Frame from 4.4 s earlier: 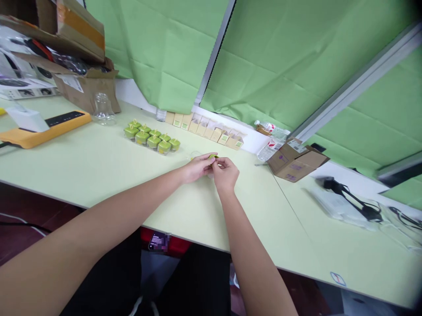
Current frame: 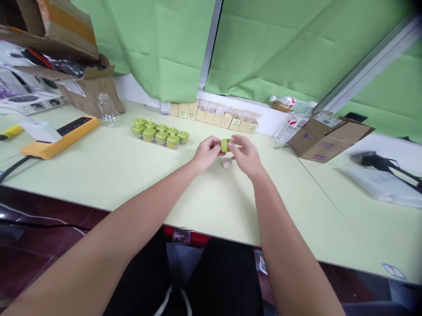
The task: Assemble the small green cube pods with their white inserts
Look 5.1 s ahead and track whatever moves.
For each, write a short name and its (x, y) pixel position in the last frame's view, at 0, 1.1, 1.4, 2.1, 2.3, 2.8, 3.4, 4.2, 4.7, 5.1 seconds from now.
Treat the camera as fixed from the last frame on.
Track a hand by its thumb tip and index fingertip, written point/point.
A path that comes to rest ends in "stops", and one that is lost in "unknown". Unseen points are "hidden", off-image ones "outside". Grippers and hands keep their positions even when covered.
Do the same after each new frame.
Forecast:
small white insert: (227, 164) (227, 164) (224, 163) (233, 149) (232, 148) (231, 146) stops
left hand: (222, 146)/(222, 145) (230, 146)/(231, 147) (218, 139)/(219, 141) (219, 141)/(220, 145) stops

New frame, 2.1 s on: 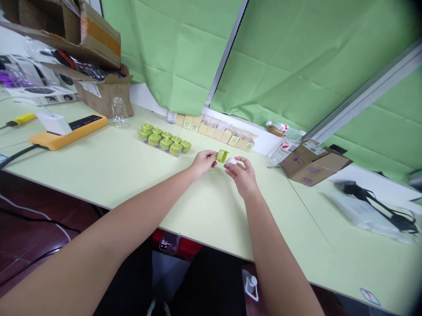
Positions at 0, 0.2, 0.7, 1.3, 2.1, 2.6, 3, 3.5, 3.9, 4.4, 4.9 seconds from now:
right hand: (229, 164)/(236, 159) (233, 160)/(237, 158) (231, 161)/(233, 157) (228, 162)/(231, 159) (224, 163)/(229, 158) (221, 166)/(228, 157) (223, 165)/(228, 157) (220, 167)/(224, 160) (220, 168)/(221, 160) (220, 163)/(227, 152) (226, 159)/(225, 156)

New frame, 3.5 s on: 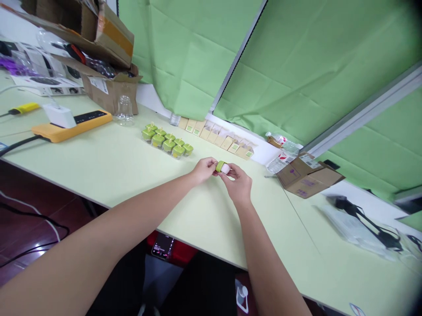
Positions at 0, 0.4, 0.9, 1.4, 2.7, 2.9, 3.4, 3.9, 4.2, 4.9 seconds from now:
right hand: (221, 173)/(225, 166) (220, 174)/(222, 166) (221, 169)/(228, 158) (227, 166)/(226, 163) (227, 167)/(227, 164) stops

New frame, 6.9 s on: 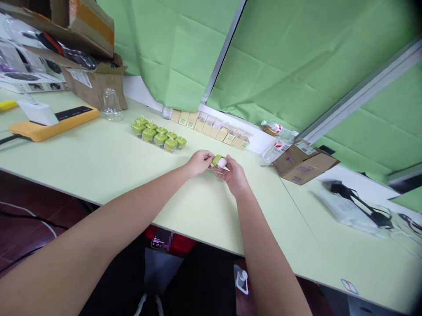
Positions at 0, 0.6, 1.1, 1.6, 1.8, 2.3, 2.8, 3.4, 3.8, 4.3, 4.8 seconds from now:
small white insert: (222, 162) (222, 163) (222, 167) (221, 169) (221, 169) (220, 166) (216, 164) (218, 172) (225, 168) hidden hidden
left hand: (215, 158)/(216, 160) (216, 159)/(216, 161) (216, 161)/(216, 164) (217, 161)/(217, 164) (216, 160)/(217, 163) (217, 158)/(216, 160) (217, 159)/(214, 160) (217, 160)/(216, 162) (205, 154)/(206, 149) (218, 180)/(215, 164) (218, 180)/(213, 168)
right hand: (226, 156)/(221, 158) (226, 156)/(220, 159) (222, 157)/(219, 162) (218, 160)/(218, 160) (219, 161)/(219, 161) (219, 167)/(218, 160) (218, 170)/(216, 159) (218, 165)/(216, 163) (226, 161)/(230, 163) (224, 157)/(224, 158) (217, 161)/(216, 162)

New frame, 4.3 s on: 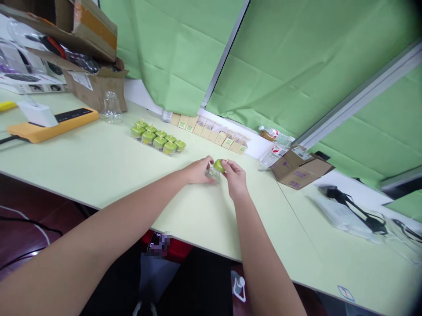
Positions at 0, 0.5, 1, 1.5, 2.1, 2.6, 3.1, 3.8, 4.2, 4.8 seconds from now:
green cube pod cap: (219, 166) (213, 171) (211, 172) (229, 172) (250, 173) (254, 171) stops
clear plastic pod cup: (213, 172) (209, 174) (209, 174) (227, 177) hidden hidden (254, 175) stops
green cube pod cap: (180, 145) (180, 145) (180, 145) (180, 145) (180, 145) (177, 143) (210, 162) (213, 169) (218, 167) (216, 168)
clear plastic pod cup: (179, 150) (179, 150) (179, 150) (179, 150) (179, 150) hidden hidden (211, 173) stops
left hand: (216, 184)/(213, 168) (216, 185)/(211, 172) (216, 184)/(212, 172) (216, 179)/(215, 166) (210, 172)/(212, 165) (188, 154)/(187, 149) (209, 165)/(212, 162) (217, 176)/(219, 163) (217, 178)/(217, 166) (217, 179)/(218, 168)
right hand: (223, 162)/(222, 162) (215, 165)/(214, 166) (214, 167)/(213, 167) (232, 168)/(231, 170) (245, 174)/(247, 173) (238, 172)/(243, 169) (228, 167)/(227, 165) (215, 167)/(214, 167) (221, 163)/(220, 165) (221, 164)/(219, 166)

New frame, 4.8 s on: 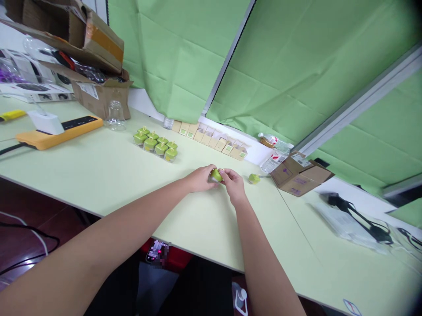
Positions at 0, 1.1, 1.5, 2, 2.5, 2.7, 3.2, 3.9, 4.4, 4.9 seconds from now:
green cube pod cap: (216, 175) (217, 176) (215, 178) (216, 176) (212, 173) (211, 172) (216, 173) (217, 171) (209, 173) (207, 175)
small white insert: hidden (219, 181) (218, 182) (219, 182) (228, 175) (222, 180) stops
clear plastic pod cup: (212, 178) (199, 164) stops
left hand: (218, 185)/(218, 174) (215, 182)/(225, 174) (215, 184)/(227, 174) (218, 186)/(224, 173) (215, 182)/(215, 172) (215, 180)/(216, 171) (217, 180)/(223, 170) (221, 180)/(221, 169) (212, 181)/(211, 171) (211, 183)/(212, 172)
right hand: (221, 170)/(219, 172) (218, 176)/(215, 175) (215, 179)/(215, 178) (218, 179)/(215, 179) (226, 172)/(225, 175) (217, 181)/(221, 181) (218, 173)/(216, 172) (223, 170)/(223, 172) (229, 171)/(231, 171) (227, 173)/(227, 172)

